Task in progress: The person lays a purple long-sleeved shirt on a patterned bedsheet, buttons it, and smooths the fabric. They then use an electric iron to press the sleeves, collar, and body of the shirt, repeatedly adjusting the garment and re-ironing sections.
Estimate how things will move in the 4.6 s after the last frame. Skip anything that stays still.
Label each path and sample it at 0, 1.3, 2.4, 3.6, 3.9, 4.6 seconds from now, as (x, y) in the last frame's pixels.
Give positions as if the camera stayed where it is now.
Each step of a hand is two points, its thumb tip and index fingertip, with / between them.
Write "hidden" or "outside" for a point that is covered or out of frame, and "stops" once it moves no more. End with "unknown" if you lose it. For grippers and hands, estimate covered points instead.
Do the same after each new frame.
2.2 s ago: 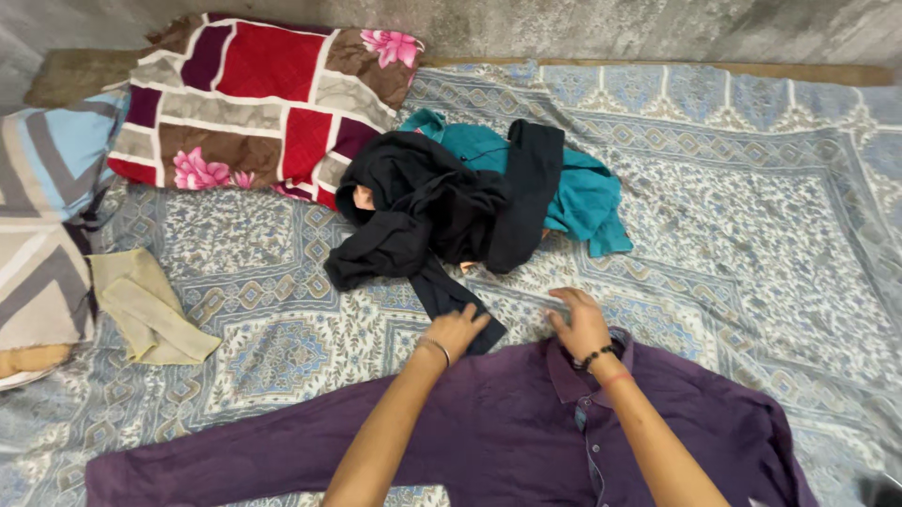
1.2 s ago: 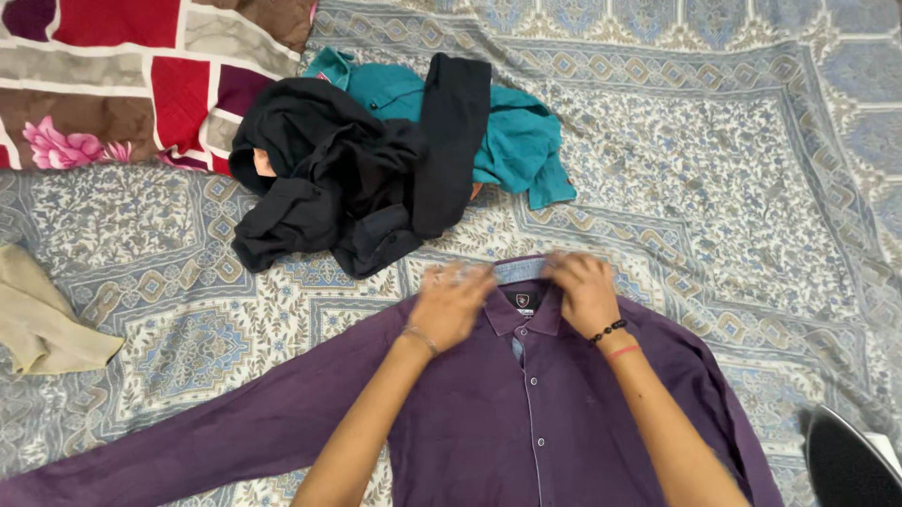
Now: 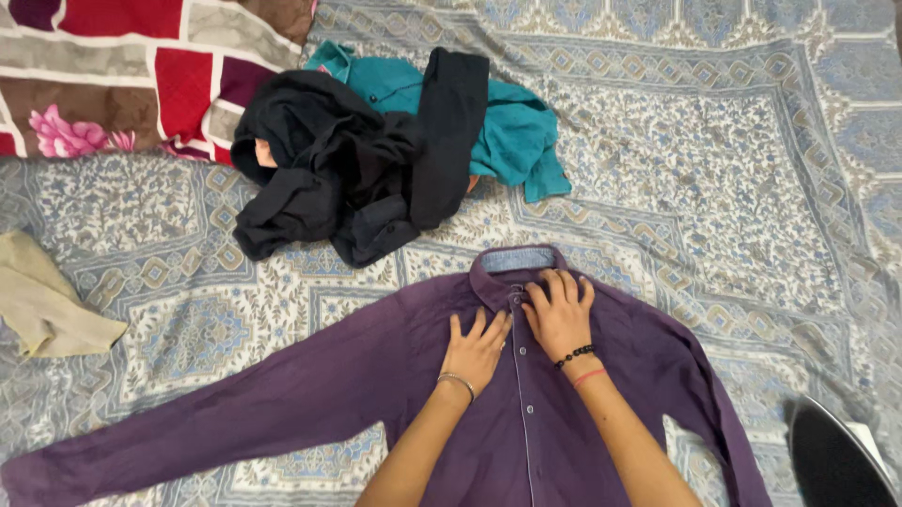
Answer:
purple long-sleeved shirt: (528, 422) outside outside outside outside outside
left hand: (498, 349)/(508, 316) outside outside outside outside outside
right hand: (529, 306)/(533, 290) outside outside outside outside outside

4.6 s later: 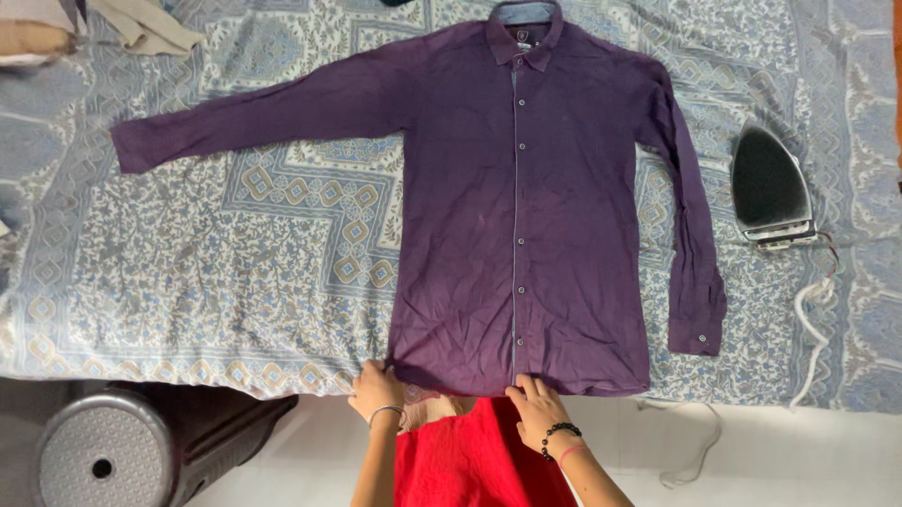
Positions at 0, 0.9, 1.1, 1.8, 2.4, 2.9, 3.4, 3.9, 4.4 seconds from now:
purple long-sleeved shirt: (517, 200) (516, 218) (516, 218) (592, 195) (648, 133) (647, 82) (666, 88) (614, 74) (614, 74)
left hand: (392, 368)/(380, 365) (508, 421)/(529, 390) (560, 391)/(560, 380) (766, 226)/(755, 204) (828, 150)/(840, 114) (709, 119)/(709, 114) (747, 88)/(743, 89) (752, 127)/(752, 106) (700, 154)/(695, 124)
right hand: (522, 422)/(510, 390) (579, 408)/(580, 372) (649, 359)/(660, 341) (863, 254)/(861, 222) outside outside/(901, 197) (875, 190)/(869, 196) (803, 176)/(808, 142) (808, 135)/(819, 121)

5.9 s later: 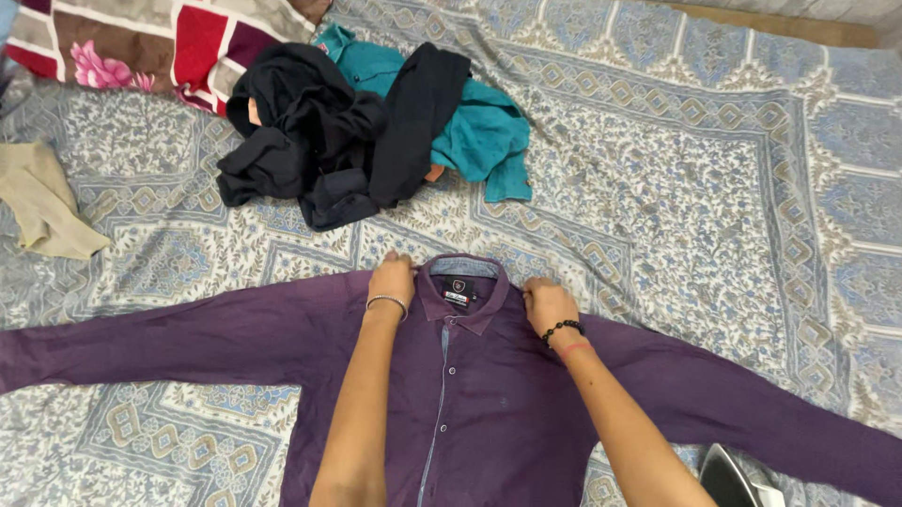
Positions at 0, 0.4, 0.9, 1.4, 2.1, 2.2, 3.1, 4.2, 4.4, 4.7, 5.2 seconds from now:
purple long-sleeved shirt: (440, 430) (429, 449) (429, 449) (429, 449) (429, 449) (429, 449) (456, 458) (452, 456) (454, 456) (453, 458) (445, 469)
left hand: (412, 271)/(408, 265) (418, 333)/(406, 304) outside outside outside outside (426, 481)/(434, 473) (445, 466)/(443, 470) (453, 467)/(443, 472) (447, 465)/(443, 467) (434, 483)/(425, 462)
right hand: (530, 292)/(527, 288) (511, 338)/(516, 314) outside/(489, 488) outside outside outside (444, 481)/(458, 468) (455, 477)/(453, 475) (454, 479)/(457, 475) (455, 479)/(452, 479) (453, 480)/(456, 471)

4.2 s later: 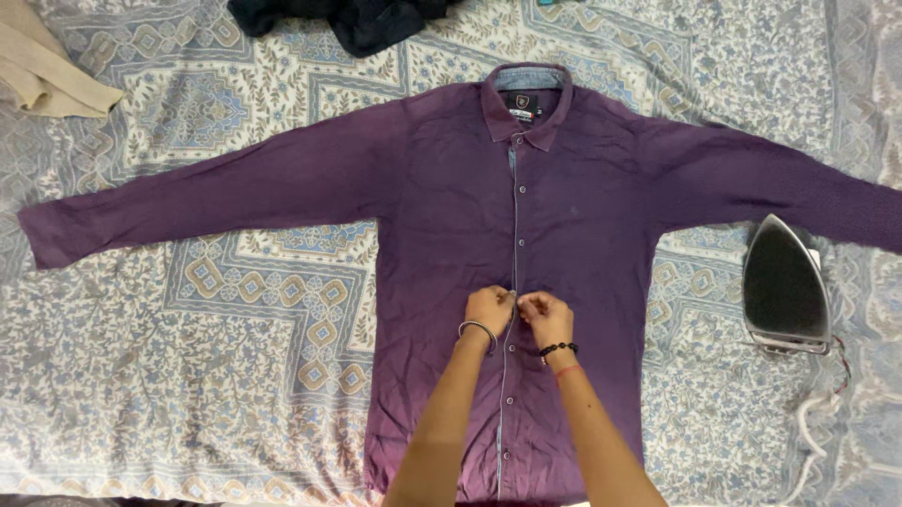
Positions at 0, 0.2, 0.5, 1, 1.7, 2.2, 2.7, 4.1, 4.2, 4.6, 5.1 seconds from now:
purple long-sleeved shirt: (513, 289) (514, 289) (513, 291) (513, 297) (473, 293) stops
white electric iron: (785, 286) (785, 286) (785, 286) (785, 286) (785, 286) (785, 286) (785, 286) (763, 295) (760, 297) (790, 341) outside
left hand: (513, 294)/(509, 299) (519, 295)/(508, 302) (512, 295)/(507, 299) (507, 307)/(494, 293) (469, 499)/(474, 453) outside outside (782, 360)/(777, 325) (779, 357)/(773, 327) (799, 332)/(816, 298) (754, 266)/(759, 238)
right hand: (525, 301)/(522, 301) (524, 303)/(525, 300) (525, 303)/(521, 304) (527, 301)/(529, 294) outside/(526, 455) outside outside (771, 325)/(789, 306) (764, 326)/(784, 313) (768, 357)/(768, 342) outside/(897, 271)

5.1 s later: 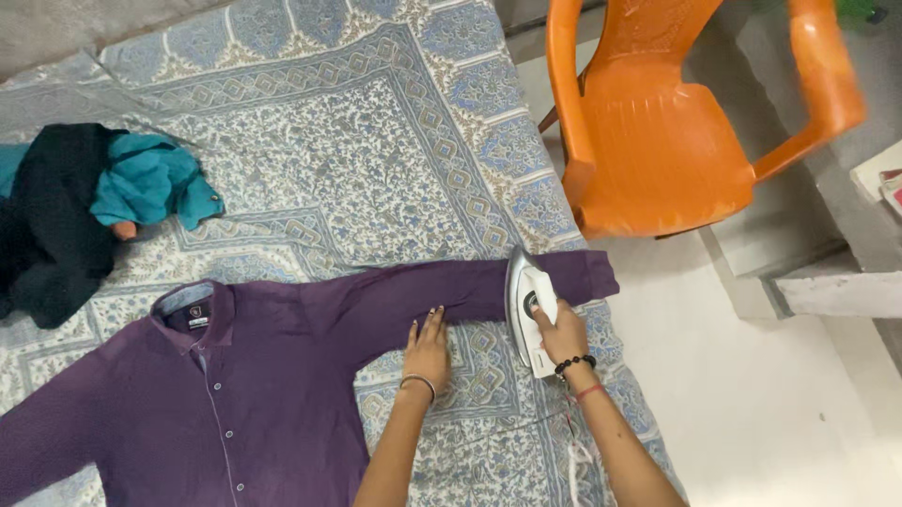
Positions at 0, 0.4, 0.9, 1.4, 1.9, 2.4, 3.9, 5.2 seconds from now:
white electric iron: (531, 310) (563, 299) (606, 297) (606, 290) (548, 273) (528, 282) (378, 308) (261, 408)
left hand: (445, 348)/(444, 319) (474, 329)/(473, 316) (559, 297)/(557, 261) (572, 289)/(571, 258) (456, 291)/(427, 272) (447, 306)/(417, 281) (312, 381)/(275, 361) (250, 301)/(240, 295)
right hand: (534, 308)/(544, 313) (565, 305)/(587, 299) (617, 294)/(635, 298) (615, 289)/(634, 295) (544, 300)/(554, 277) (521, 301)/(535, 278) (378, 314)/(413, 303) (267, 423)/(290, 398)

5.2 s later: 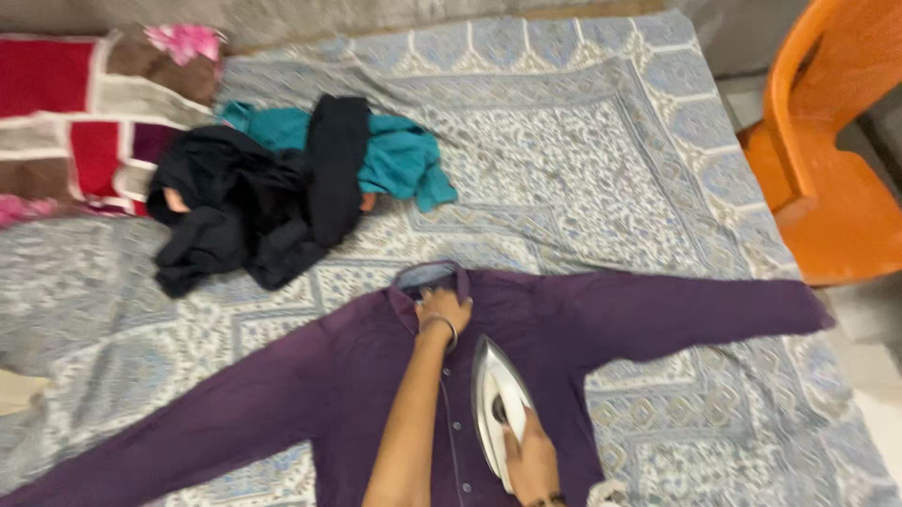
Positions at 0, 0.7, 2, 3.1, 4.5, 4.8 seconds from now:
white electric iron: (502, 408) (517, 459) outside outside outside outside
left hand: (471, 301)/(451, 295) (457, 409)/(454, 367) outside outside outside outside
right hand: (507, 426)/(525, 402) (523, 491)/(540, 465) outside outside outside outside

